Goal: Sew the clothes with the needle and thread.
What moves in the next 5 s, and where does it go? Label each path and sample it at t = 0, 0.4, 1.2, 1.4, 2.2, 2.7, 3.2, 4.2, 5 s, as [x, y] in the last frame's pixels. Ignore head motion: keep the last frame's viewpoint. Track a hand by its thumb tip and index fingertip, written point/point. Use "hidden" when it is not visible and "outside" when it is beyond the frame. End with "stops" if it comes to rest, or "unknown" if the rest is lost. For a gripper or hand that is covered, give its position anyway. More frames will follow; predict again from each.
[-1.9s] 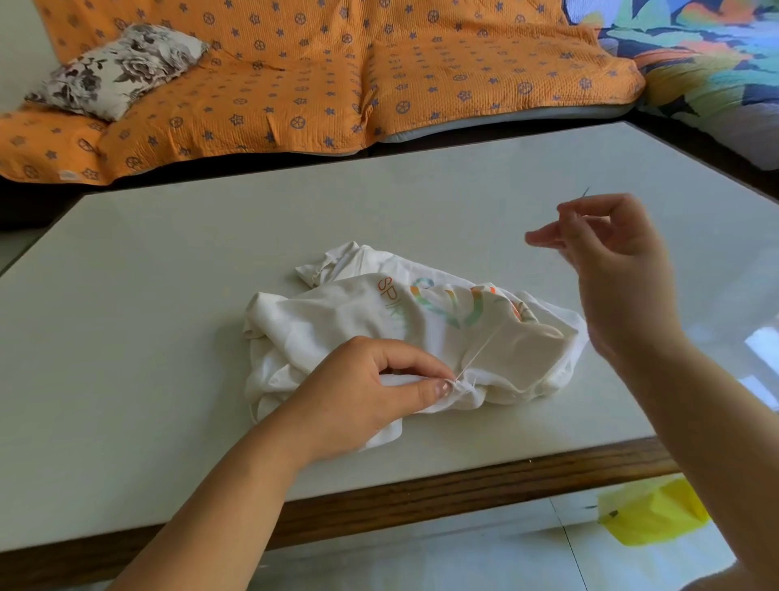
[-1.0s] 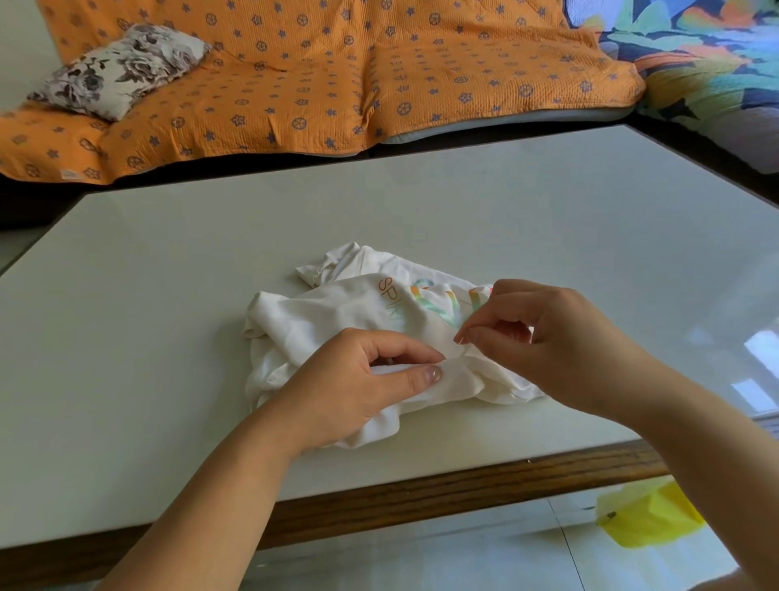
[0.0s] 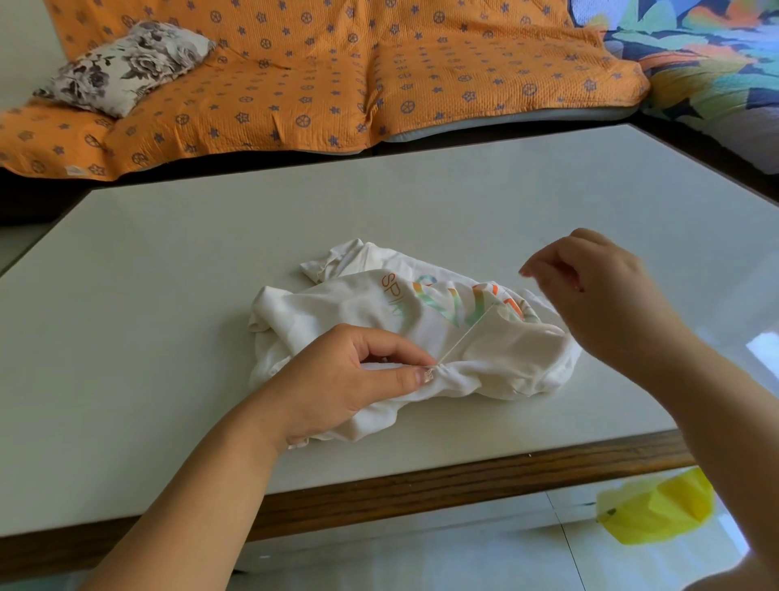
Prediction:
white printed T-shirt: [410, 322] [409, 323] [405, 315] [406, 314] [406, 314] [406, 312] [405, 309] [405, 307] [402, 315]
sewing needle with white thread: [542, 253] [570, 237] [462, 346] [465, 344] [473, 334] [463, 330] [452, 343] [448, 341] [449, 319]
left hand: [432, 379]/[445, 371] [430, 380]/[444, 375] [431, 358]/[438, 352] [431, 350]/[440, 352] [439, 343]/[450, 335] [443, 342]/[451, 334] [436, 336]/[444, 340] [435, 343]/[440, 341] [447, 344]/[458, 339]
right hand: [550, 259]/[529, 272] [565, 248]/[539, 256] [467, 349]/[463, 353] [466, 334]/[470, 349] [494, 316]/[479, 332] [487, 336]/[468, 336] [486, 351]/[462, 352] [456, 353]/[446, 352] [463, 307]/[461, 318]

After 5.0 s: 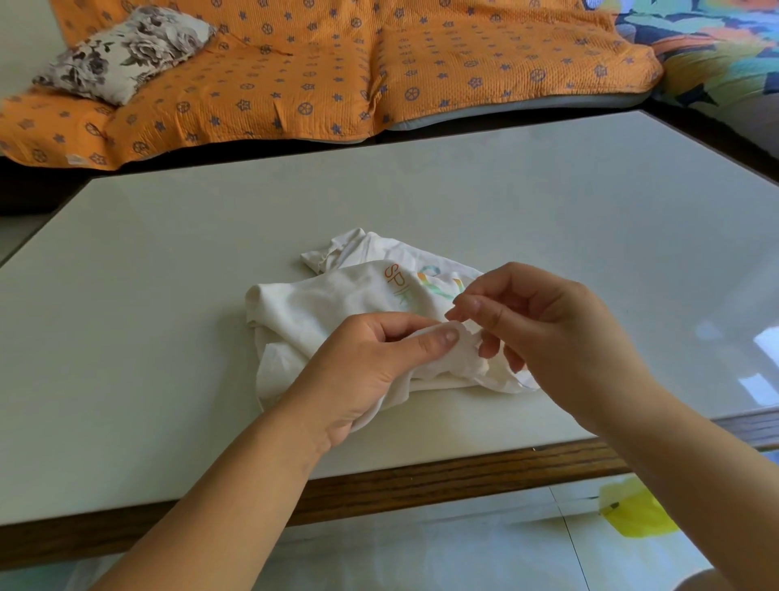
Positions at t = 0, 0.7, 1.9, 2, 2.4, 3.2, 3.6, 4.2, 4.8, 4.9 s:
sewing needle with white thread: [453, 310] [521, 235] [581, 230] [601, 223] [572, 224] [536, 245] [438, 323] [484, 318] [486, 300] [478, 303]
left hand: [450, 335]/[462, 330] [447, 352]/[461, 350] [447, 360]/[460, 360] [446, 361]/[459, 360] [448, 344]/[456, 339] [428, 325]/[435, 323] [446, 345]/[453, 335] [475, 348]/[462, 358] [462, 355]/[460, 348] [458, 354]/[455, 346]
right hand: [467, 297]/[465, 308] [539, 236]/[526, 231] [617, 226]/[591, 221] [639, 218]/[610, 213] [582, 241]/[555, 213] [556, 276]/[518, 249] [455, 325]/[450, 340] [502, 320]/[493, 337] [497, 312]/[491, 321] [490, 315]/[488, 326]

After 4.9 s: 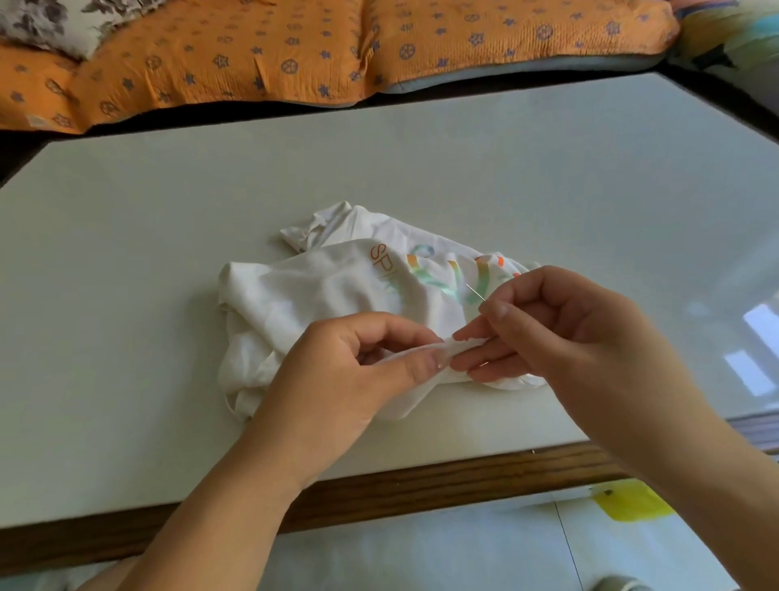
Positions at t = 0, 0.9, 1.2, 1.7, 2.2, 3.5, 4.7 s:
white printed T-shirt: [387, 300] [392, 301] [392, 301] [391, 301] [391, 304] [395, 321] [399, 329]
sewing needle with white thread: [477, 294] [441, 340] [443, 343] [433, 344] [440, 344] [589, 158] [624, 200]
left hand: [452, 355]/[449, 343] [428, 344]/[436, 340] [427, 345]/[437, 334] [433, 352]/[432, 340] [448, 349]/[447, 335] [445, 388]/[453, 374] [424, 411]/[432, 396]
right hand: [491, 307]/[488, 320] [469, 373]/[443, 365] [473, 378]/[447, 374] [450, 369]/[431, 376] [448, 358]/[444, 366] [582, 176]/[574, 183] [632, 204]/[609, 208]

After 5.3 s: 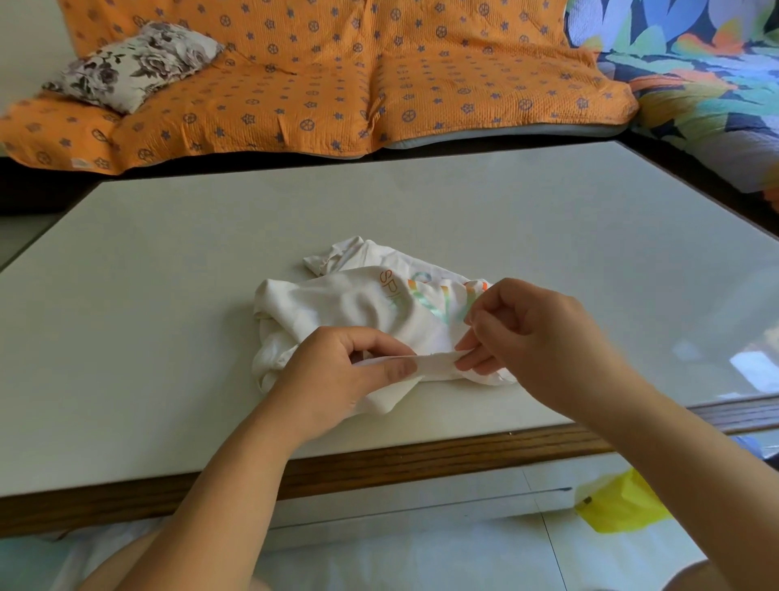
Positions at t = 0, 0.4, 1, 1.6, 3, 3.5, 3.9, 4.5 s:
sewing needle with white thread: [466, 317] [454, 320] [432, 357] [443, 335] [435, 362] [431, 365] [429, 357] [429, 348]
left hand: [420, 363]/[421, 352] [414, 353]/[417, 349] [407, 349]/[413, 347] [431, 369]/[432, 361] [426, 364]/[429, 360] [424, 366]/[430, 364] [424, 365]/[419, 371] [431, 360]/[424, 363]
right hand: [480, 311]/[471, 327] [469, 332]/[454, 337] [448, 351]/[434, 361] [462, 338]/[447, 346] [457, 361]/[441, 368] [450, 361]/[437, 371] [437, 361]/[427, 368] [439, 353]/[424, 347]

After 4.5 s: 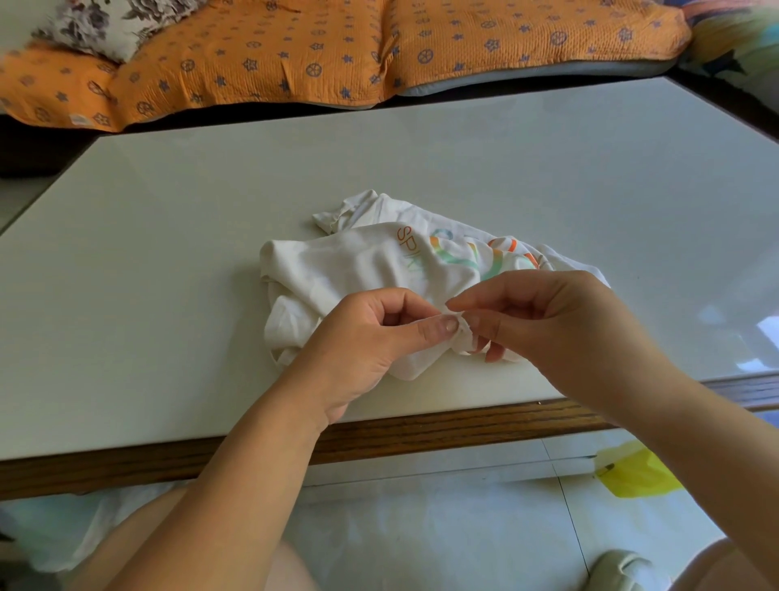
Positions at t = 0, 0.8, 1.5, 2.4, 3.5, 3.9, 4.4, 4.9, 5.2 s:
white printed T-shirt: [421, 281] [419, 278] [424, 281] [430, 283] [417, 278] [419, 278] [418, 278] [419, 277] [413, 266]
sewing needle with white thread: [456, 312] [488, 249] [613, 140] [597, 182] [459, 292] [448, 312] [441, 317] [446, 316] [454, 320]
left hand: [459, 325]/[450, 328] [457, 304]/[464, 300] [444, 317]/[453, 312] [434, 324]/[440, 317] [438, 319]/[443, 321] [437, 314]/[448, 312] [435, 315]/[444, 309] [441, 320]/[449, 300] [459, 326]/[456, 287]
right hand: [466, 318]/[451, 311] [494, 248]/[499, 262] [598, 159]/[595, 152] [610, 185]/[597, 190] [481, 281]/[474, 291] [461, 324]/[451, 337] [460, 331]/[438, 333] [457, 328]/[443, 330] [462, 324]/[454, 333]

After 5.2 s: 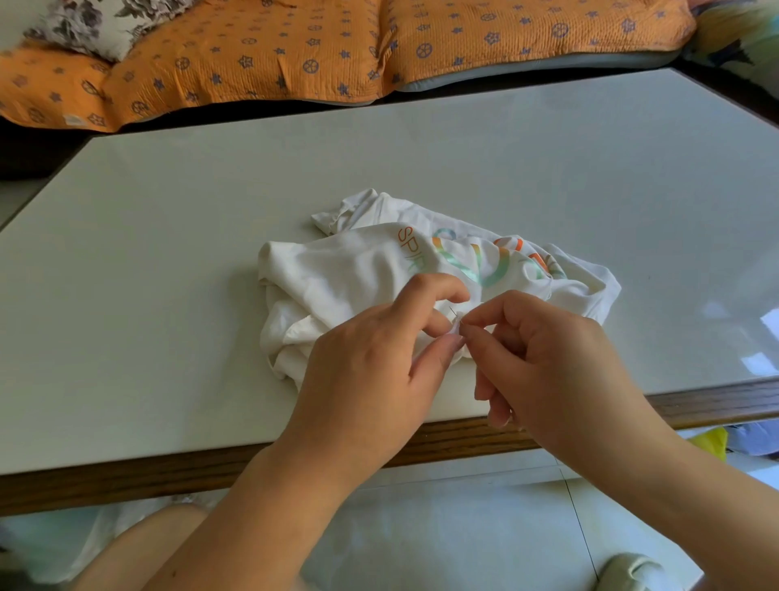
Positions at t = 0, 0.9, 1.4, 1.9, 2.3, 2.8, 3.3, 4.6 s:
white printed T-shirt: [416, 271] [424, 284] [421, 290] stops
sewing needle with white thread: [460, 327] [471, 325] [547, 211] [603, 172] [633, 191] [455, 328] [458, 317] [457, 332]
left hand: [465, 333]/[462, 293] [458, 331]/[472, 321] [476, 344]/[481, 323] [465, 374]/[477, 360] [456, 373]/[464, 363] [458, 345]/[465, 342] [434, 333]/[443, 339] [449, 339]/[451, 339]
right hand: [468, 330]/[461, 341] [481, 296]/[474, 308] [549, 203]/[551, 200] [605, 178]/[598, 182] [645, 198]/[629, 205] [465, 312]/[463, 328] [478, 321]/[460, 325] [472, 334]/[464, 342]

